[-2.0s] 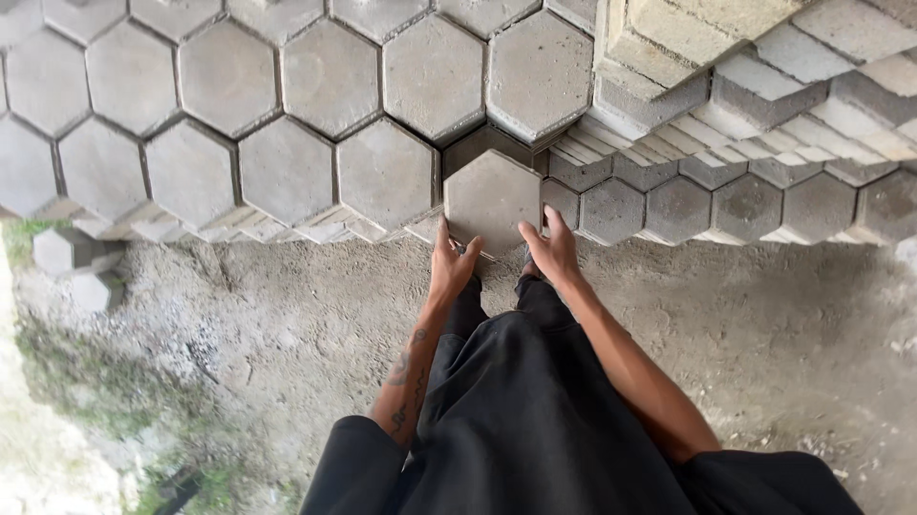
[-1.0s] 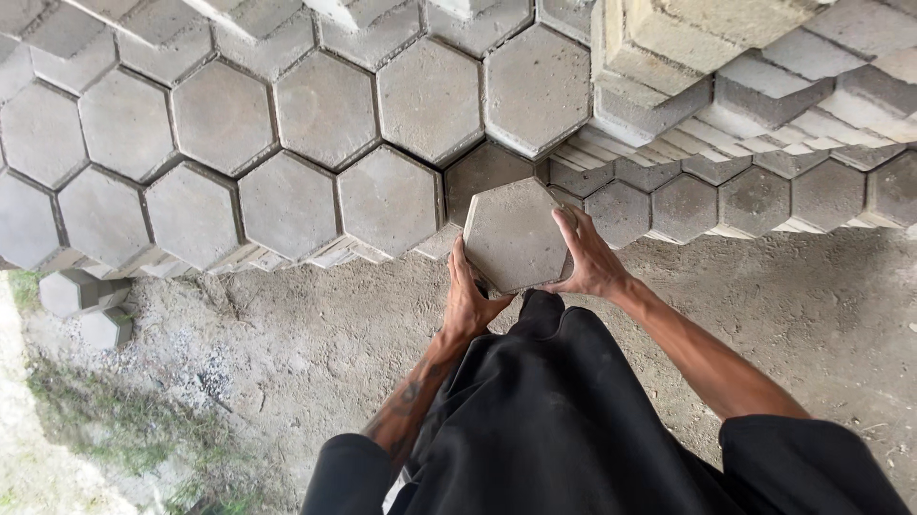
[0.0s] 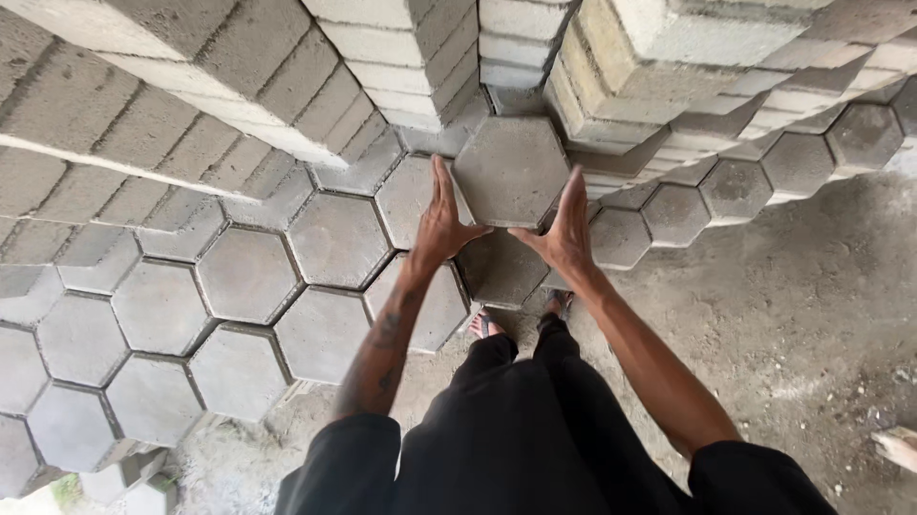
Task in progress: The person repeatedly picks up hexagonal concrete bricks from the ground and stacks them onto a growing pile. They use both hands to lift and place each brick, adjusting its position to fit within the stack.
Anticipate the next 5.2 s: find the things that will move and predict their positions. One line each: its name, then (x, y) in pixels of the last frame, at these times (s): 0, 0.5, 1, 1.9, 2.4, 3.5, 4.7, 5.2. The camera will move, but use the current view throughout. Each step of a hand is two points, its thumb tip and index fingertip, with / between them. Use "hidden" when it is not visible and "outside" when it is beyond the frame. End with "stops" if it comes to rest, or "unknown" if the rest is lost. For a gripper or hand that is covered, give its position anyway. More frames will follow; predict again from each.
light gray hexagonal concrete brick: (512, 172) (509, 146) (509, 131) (500, 114) (503, 125) hidden hidden hidden
gray-brown hexagonal concrete brick: (502, 267) (502, 267) (502, 267) (502, 267) (502, 267) (502, 267) (519, 294) (546, 304)
left hand: (492, 228)/(441, 152) (493, 205)/(449, 162) (493, 196)/(450, 157) (493, 180)/(446, 141) (497, 185)/(450, 145) (518, 325)/(487, 317) (550, 329)/(483, 319) (568, 356)/(499, 317)
right hand: (507, 231)/(573, 168) (509, 205)/(561, 166) (510, 190)/(560, 149) (532, 158)/(554, 152) (540, 159)/(537, 164) (524, 269)/(541, 256) (562, 314)/(525, 254) (593, 338)/(564, 274)

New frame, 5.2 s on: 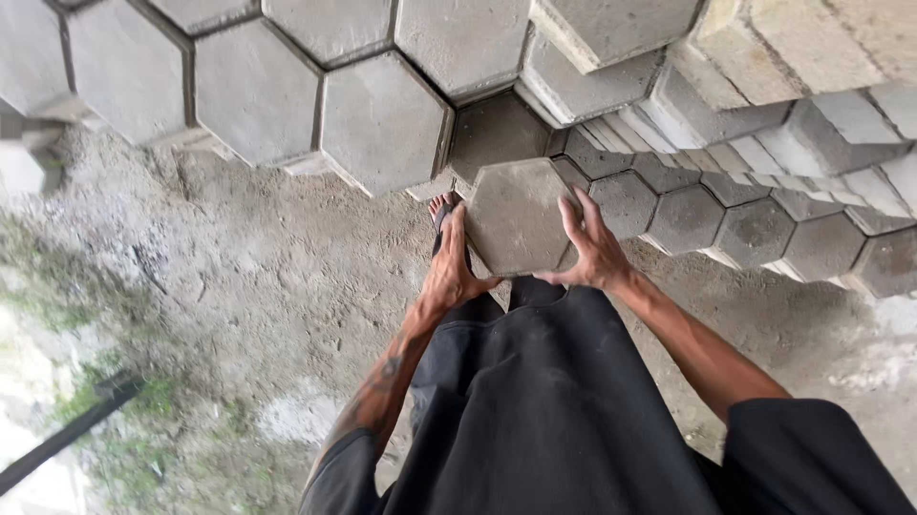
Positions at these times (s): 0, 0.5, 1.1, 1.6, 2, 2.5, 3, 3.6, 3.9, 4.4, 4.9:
gray-brown hexagonal concrete brick: (520, 216) (608, 97) (636, 26) outside outside outside outside stops
rough brown hexagonal concrete brick: (499, 132) (499, 132) (499, 132) (499, 132) (499, 132) (499, 132) (499, 132) (499, 132) (499, 132) (473, 146) (483, 162)
left hand: (503, 282)/(462, 201) (531, 184)/(537, 23) (552, 96)/outside (563, 51)/outside (571, 5)/outside outside (567, 32)/outside (553, 121)/(566, 95) (496, 214)/(510, 189) (462, 199)/(451, 180) (467, 205)/(449, 185)
right hand: (539, 281)/(560, 200) (571, 204)/(689, 118) (585, 119)/(692, 101) (597, 72)/(701, 66) (595, 38)/(714, 31) (607, 26)/(710, 22) (636, 40)/(688, 32) (655, 119)/(645, 97) (562, 167)/(555, 165) (533, 156)/(548, 149) (537, 162)/(545, 151)

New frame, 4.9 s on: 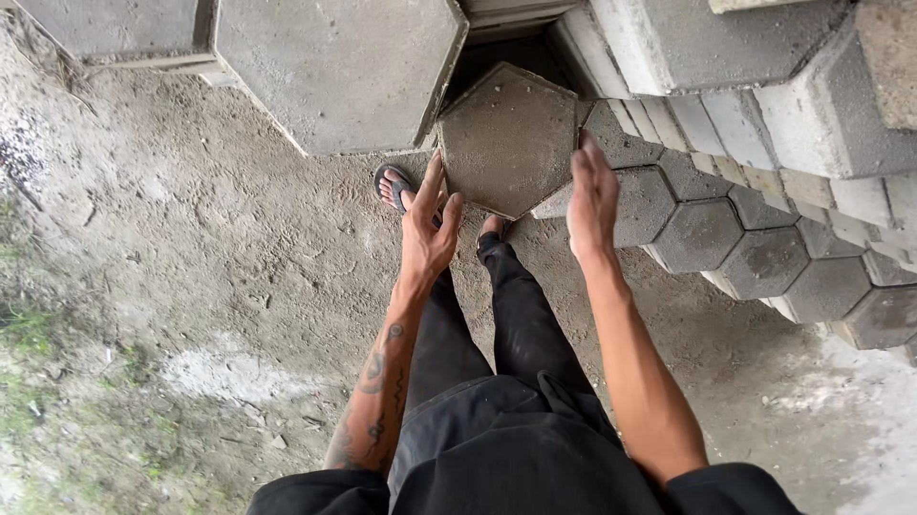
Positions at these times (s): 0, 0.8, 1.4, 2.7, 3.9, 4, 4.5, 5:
rough brown hexagonal concrete brick: (509, 139) (502, 154) (504, 151) outside hidden hidden hidden hidden
left hand: (462, 194)/(438, 155) (481, 229)/(428, 157) (495, 226)/(432, 141) unknown
right hand: (580, 149)/(589, 131) (530, 228)/(573, 122) (521, 229)/(579, 134) (773, 431)/outside unknown

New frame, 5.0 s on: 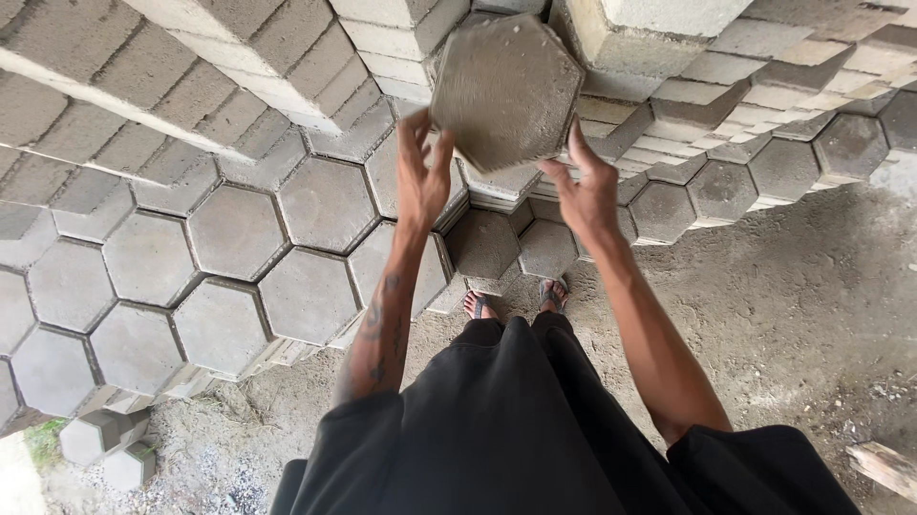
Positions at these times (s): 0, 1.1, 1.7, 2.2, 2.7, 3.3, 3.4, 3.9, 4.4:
rough brown hexagonal concrete brick: (506, 90) (504, 123) (500, 78) (491, 42) (486, 41) (496, 58) (496, 67) (505, 92) (505, 92)
left hand: (450, 129)/(436, 109) (485, 191)/(425, 141) (488, 157)/(433, 112) (482, 129)/(427, 80) (479, 127)/(419, 77) (473, 123)/(422, 82) (471, 126)/(423, 89) (457, 208)/(454, 190) (485, 302)/(481, 292)
right hand: (543, 164)/(569, 120) (527, 191)/(586, 140) (509, 150)/(566, 117) (505, 126)/(556, 90) (497, 124)/(551, 94) (514, 131)/(557, 90) (520, 132)/(561, 90) (545, 188)/(538, 186) (514, 249)/(518, 242)

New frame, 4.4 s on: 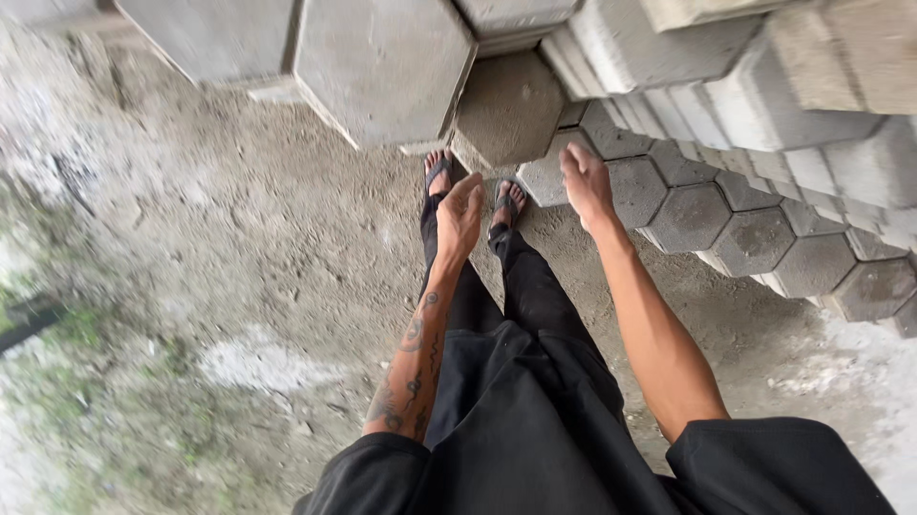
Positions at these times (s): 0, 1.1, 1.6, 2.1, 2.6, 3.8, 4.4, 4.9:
brown hexagonal concrete brick with pale spot: (509, 109) (501, 137) (500, 148) (503, 144) (451, 223) outside outside hidden
left hand: (478, 189)/(480, 171) (480, 173)/(448, 148) (475, 205)/(442, 148) (479, 207)/(448, 143) (446, 253)/(414, 235) unknown
right hand: (562, 152)/(569, 146) (533, 162)/(547, 151) (512, 203)/(553, 132) (510, 200)/(554, 130) (467, 242)/(484, 186) (820, 441)/outside (908, 116)/outside outside

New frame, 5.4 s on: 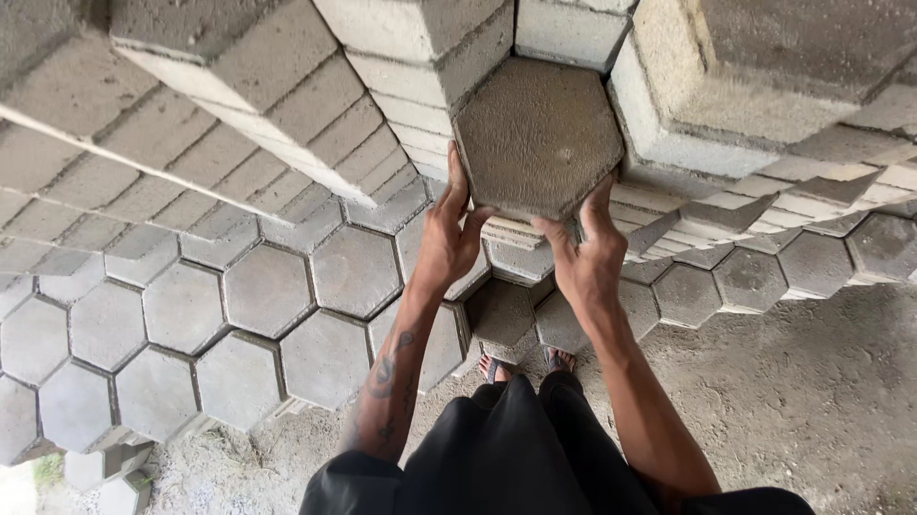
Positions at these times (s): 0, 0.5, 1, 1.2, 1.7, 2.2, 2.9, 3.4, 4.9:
brown hexagonal concrete brick with pale spot: (537, 136) (536, 151) (534, 154) (537, 169) hidden hidden hidden hidden hidden
brown hexagonal concrete brick: (502, 313) (502, 313) (502, 313) (502, 313) (502, 313) (502, 313) (494, 326) (495, 330) (500, 387)
left hand: (495, 204)/(457, 145) (516, 224)/(456, 169) (509, 218)/(452, 172) (505, 239)/(457, 198) (505, 362)/(509, 350) (505, 379)/(506, 372) (492, 359)/(488, 356) (514, 356)/(474, 354) (521, 422)/(473, 404)
right hand: (542, 216)/(600, 174) (546, 224)/(605, 183) (563, 236)/(603, 189) (598, 250)/(591, 233) (568, 330)/(563, 321) (530, 326)/(535, 323) (511, 340)/(520, 342) (514, 341)/(527, 315) (536, 406)/(511, 351)

